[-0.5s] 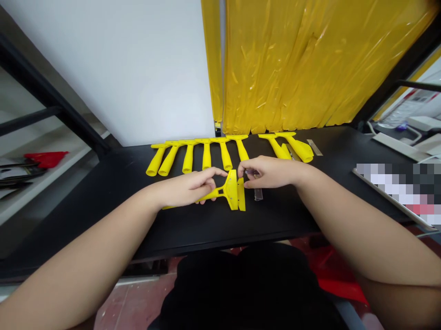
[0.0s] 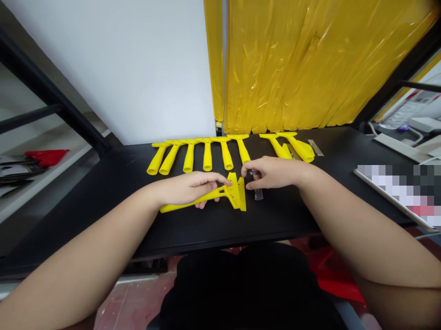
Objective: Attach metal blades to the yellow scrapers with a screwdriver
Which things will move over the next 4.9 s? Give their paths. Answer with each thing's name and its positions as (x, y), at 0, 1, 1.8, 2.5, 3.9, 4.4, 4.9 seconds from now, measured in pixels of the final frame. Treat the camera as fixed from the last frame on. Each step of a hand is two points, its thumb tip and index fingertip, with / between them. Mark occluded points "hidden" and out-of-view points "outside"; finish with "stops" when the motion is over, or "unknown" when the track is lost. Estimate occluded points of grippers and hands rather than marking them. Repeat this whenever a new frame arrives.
yellow scraper handle: (201, 198) (188, 186) (186, 185) (185, 185) (186, 188) stops
yellow scraper clamp plate: (242, 194) (239, 198) (225, 195) (234, 190) (260, 156) stops
metal scraper blade: (258, 192) (258, 192) hidden hidden (266, 150) (267, 154) (267, 154)
left hand: (220, 187)/(230, 186) (210, 171)/(214, 163) (215, 175)/(211, 163) (215, 177)/(214, 163) (215, 181)/(215, 169) (217, 185)/(217, 173) (216, 183)/(216, 173)
right hand: (248, 190)/(245, 180) (246, 192)/(241, 191) (229, 183)/(222, 189) (233, 202)/(227, 190) (262, 161)/(263, 164) (282, 188)/(279, 189) (269, 153)/(269, 157)

